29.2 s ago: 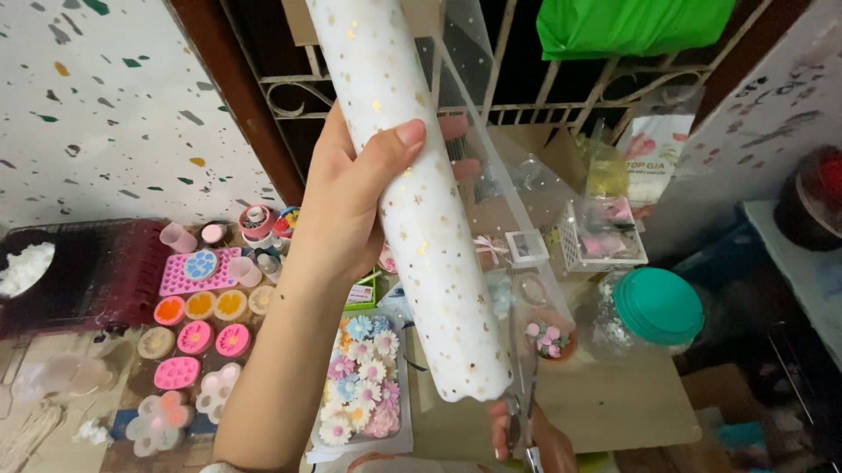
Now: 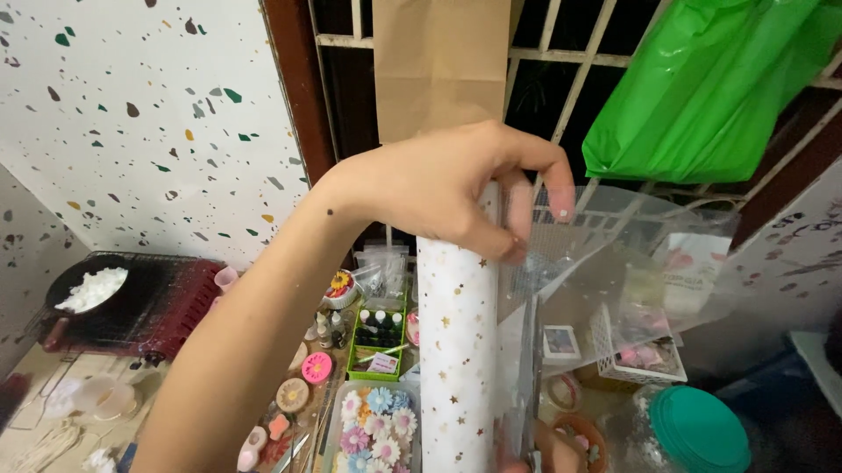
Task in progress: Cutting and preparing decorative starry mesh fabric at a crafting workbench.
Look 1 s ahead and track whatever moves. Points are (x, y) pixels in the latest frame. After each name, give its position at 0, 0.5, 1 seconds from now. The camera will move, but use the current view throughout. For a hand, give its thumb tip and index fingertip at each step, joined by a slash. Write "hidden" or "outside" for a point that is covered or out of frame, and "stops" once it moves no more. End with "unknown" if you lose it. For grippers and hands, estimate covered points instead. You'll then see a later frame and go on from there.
left hand: (512, 256)/(556, 214) (519, 242)/(576, 197) (521, 248)/(610, 182)

